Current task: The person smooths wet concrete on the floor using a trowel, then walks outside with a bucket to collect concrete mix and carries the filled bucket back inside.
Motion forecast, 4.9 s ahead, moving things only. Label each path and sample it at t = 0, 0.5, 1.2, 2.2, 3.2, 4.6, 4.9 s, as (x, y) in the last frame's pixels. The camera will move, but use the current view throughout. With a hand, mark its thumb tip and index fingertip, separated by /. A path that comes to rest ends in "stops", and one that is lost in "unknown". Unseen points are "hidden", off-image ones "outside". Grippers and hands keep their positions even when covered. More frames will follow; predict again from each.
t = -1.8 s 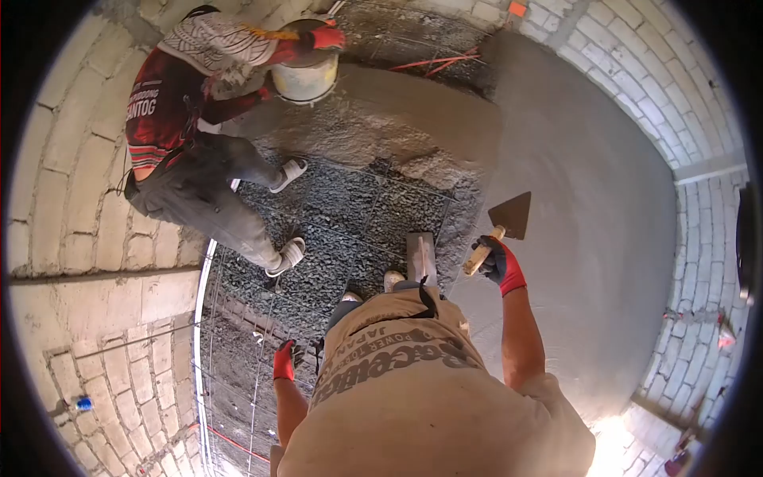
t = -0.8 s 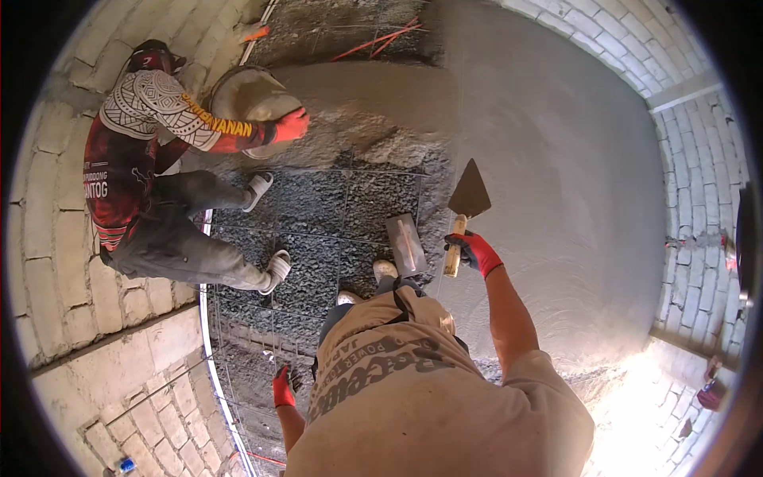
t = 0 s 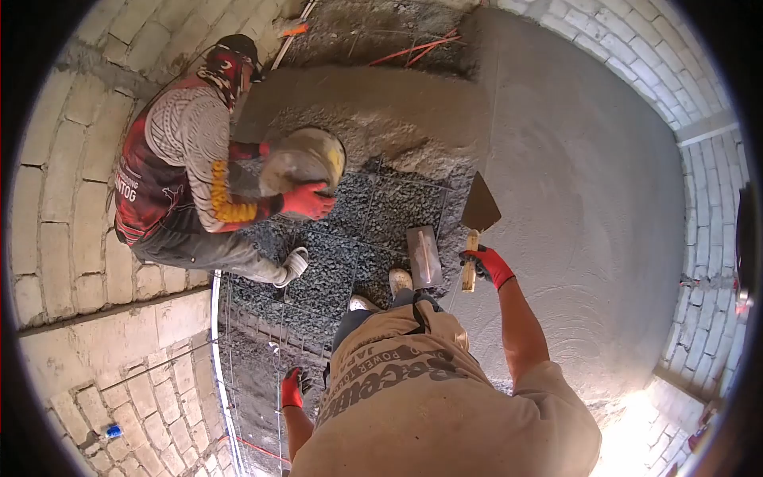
pointed trowel with wooden handle: (477, 223) (474, 228) (470, 229) (462, 231) stops
left hand: (297, 369)/(299, 366) (293, 364)/(296, 362) (294, 366)/(297, 363) (295, 370)/(295, 367) (298, 370)/(299, 367) (313, 369)/(314, 369) (299, 358)/(300, 357)
right hand: (465, 252)/(463, 254) (461, 257)/(461, 260) (455, 258)/(457, 261) (449, 260)/(451, 262) (450, 260)/(453, 261) stops

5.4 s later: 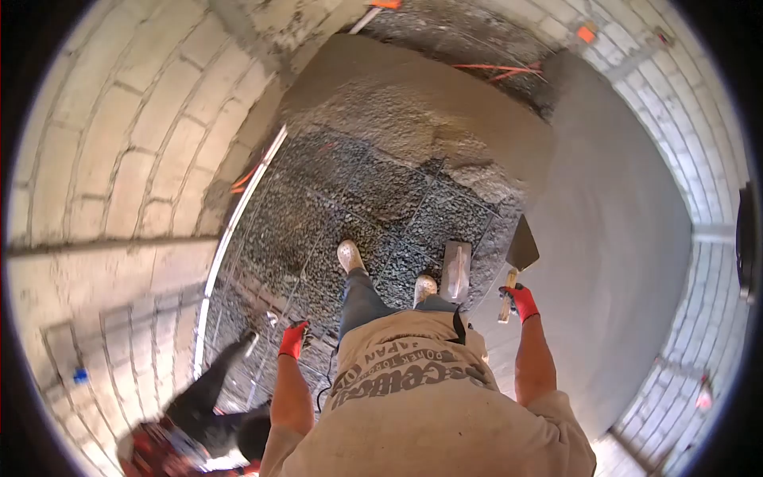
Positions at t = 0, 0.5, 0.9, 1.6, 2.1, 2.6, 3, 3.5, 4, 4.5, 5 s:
pointed trowel with wooden handle: (517, 262) (517, 273) (592, 220) (471, 232) (424, 342) (361, 375) (287, 381) (229, 413) (266, 435) (324, 449) (400, 444)
rectangular finishing float: (457, 271) (457, 271) (457, 271) (457, 271) (457, 271) (455, 272) (444, 250) (427, 298) (350, 458) (373, 460) (414, 442)
left hand: (305, 322)/(307, 321) (265, 231)/(263, 228) (275, 224)/(276, 225) (367, 251)/(364, 248) (459, 274)/(452, 275) (456, 267)/(455, 271) (448, 247)/(443, 251) (431, 303)/(435, 296) (352, 470)/(365, 466) (374, 471)/(384, 468) (412, 452)/(417, 448)
right hand: (501, 288)/(503, 289) (480, 289)/(486, 292) (538, 243)/(553, 244) (466, 243)/(471, 246) (422, 338)/(425, 344) (349, 370)/(347, 377) (279, 370)/(271, 373) (228, 400)/(222, 401) (258, 437)/(254, 434) (311, 461)/(308, 457) (387, 459)/(385, 455)

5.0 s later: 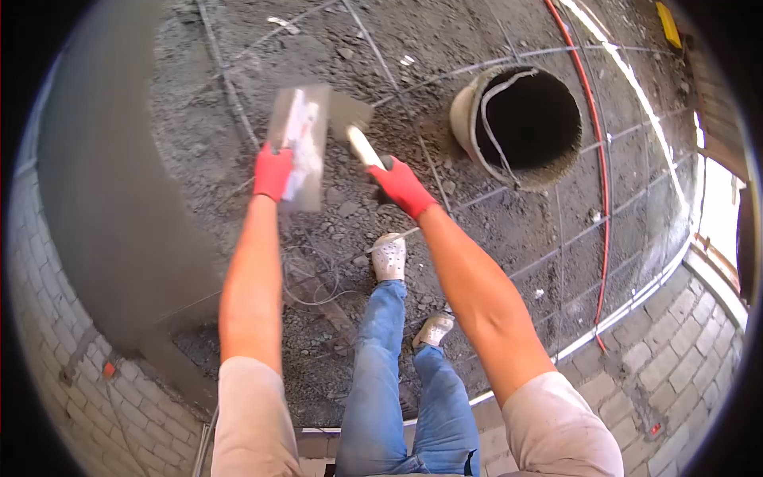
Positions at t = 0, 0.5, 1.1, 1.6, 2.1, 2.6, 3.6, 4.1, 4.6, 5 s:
pointed trowel with wooden handle: (355, 128) (355, 106) (355, 106) (355, 106) hidden hidden hidden hidden hidden hidden
rectangular finishing float: (299, 143) (307, 117) (307, 117) (307, 117) hidden hidden hidden hidden hidden hidden
cement-stained bucket with wire handle: (519, 128) (514, 123) (640, 215) (648, 306) (654, 333) (684, 292) (738, 218) (726, 189) (729, 180) (727, 178)
left hand: (289, 151)/(281, 145) (327, 311)/(309, 295) (396, 375)/(375, 346) (691, 164)/(684, 160) unknown
right hand: (370, 174)/(377, 172) (499, 118)/(504, 122) (711, 273)/(705, 265) (684, 331)/(683, 324) (672, 370)/(671, 367) (697, 320)/(698, 321) unknown

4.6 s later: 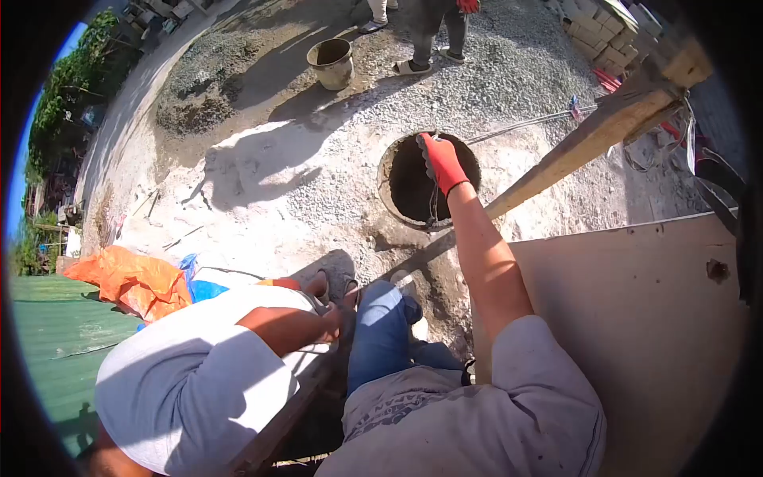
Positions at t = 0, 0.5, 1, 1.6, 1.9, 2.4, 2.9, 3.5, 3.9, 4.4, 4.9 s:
cement-stained bucket with wire handle: (427, 181) (453, 114) (494, 105) (472, 103) (445, 93) (415, 118) (406, 130) (393, 133) (398, 155) (357, 123) (275, 94)
left hand: (309, 335)/(303, 324) (273, 221)/(270, 217) (321, 266)/(328, 263) (248, 181)/(254, 189) (223, 149)/(227, 154) (193, 175)/(197, 178) (196, 173)/(201, 180) (200, 173)/(204, 176) (194, 183)/(198, 187) (187, 182)/(190, 186) (180, 179)/(185, 186)
right hand: (421, 135)/(422, 145) (462, 83)/(465, 91) (508, 56)/(505, 65) (495, 61)/(484, 69) (472, 57)/(458, 62) (438, 59)/(438, 79) (427, 95)/(421, 103) (408, 102)/(402, 106) (419, 115)/(412, 121) (352, 90)/(352, 100) (264, 61)/(264, 69)

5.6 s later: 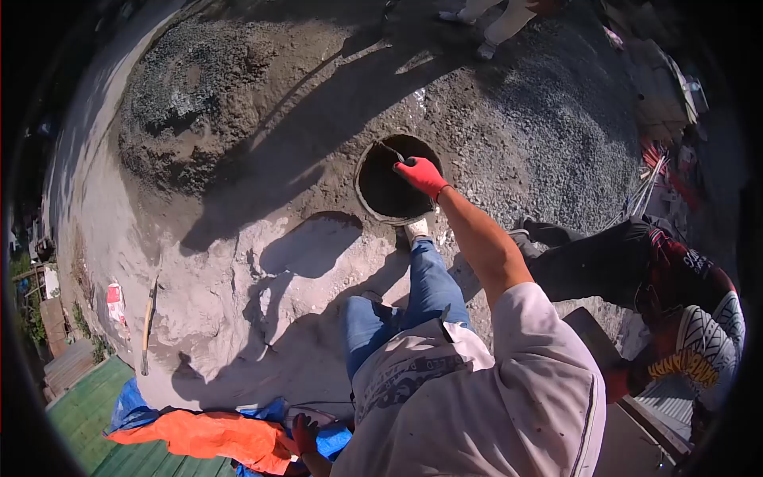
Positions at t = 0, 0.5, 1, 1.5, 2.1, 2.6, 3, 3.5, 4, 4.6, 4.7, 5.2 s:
cement-stained bucket with wire handle: (398, 179) (422, 132) (415, 124) stops
left hand: (299, 418)/(301, 413) (322, 402)/(321, 402) (320, 387)/(319, 390) (327, 378)/(327, 377) (342, 378)/(343, 373) (378, 393)/(378, 386) (408, 383)/(404, 377) (426, 381)/(422, 374) (427, 383)/(423, 376) (433, 379)/(433, 375) stops
right hand: (395, 166)/(405, 173) (417, 134)/(423, 137) (424, 148)/(423, 139) (417, 110)/(407, 99) (539, 335)/(506, 311) (622, 343)/(639, 290) (605, 279)/(606, 257) (609, 271)/(603, 263) (599, 273)/(595, 265) stops

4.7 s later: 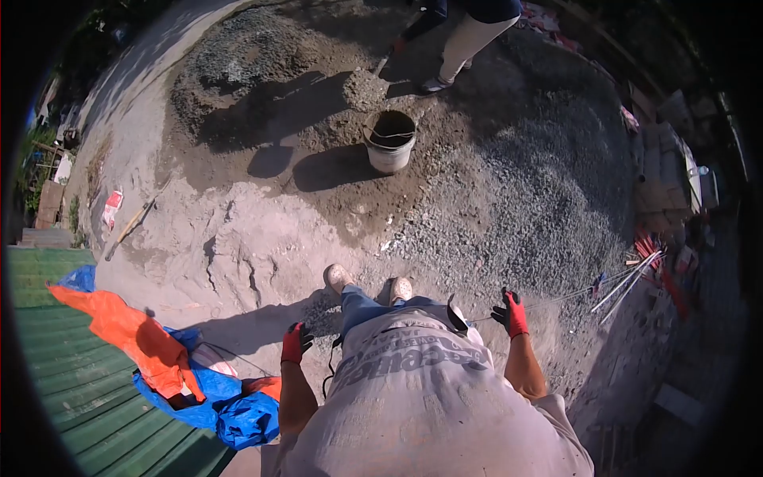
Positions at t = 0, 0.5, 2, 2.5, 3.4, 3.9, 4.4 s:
cement-stained bucket with wire handle: (390, 141) (390, 141) (390, 141) (390, 141) (387, 137) (403, 145) (366, 164)
left hand: (299, 323)/(303, 323) (301, 326)/(303, 325) (304, 339)/(306, 337) (292, 337)/(296, 335) (352, 327)/(354, 329) (390, 309)/(392, 313) (509, 284)/(512, 281)
right hand: (507, 292)/(508, 290) (501, 288)/(503, 286) (496, 286)/(496, 282) (475, 258)/(478, 257) (365, 133)/(375, 125) (387, 141)/(395, 142) (346, 169)/(352, 165)

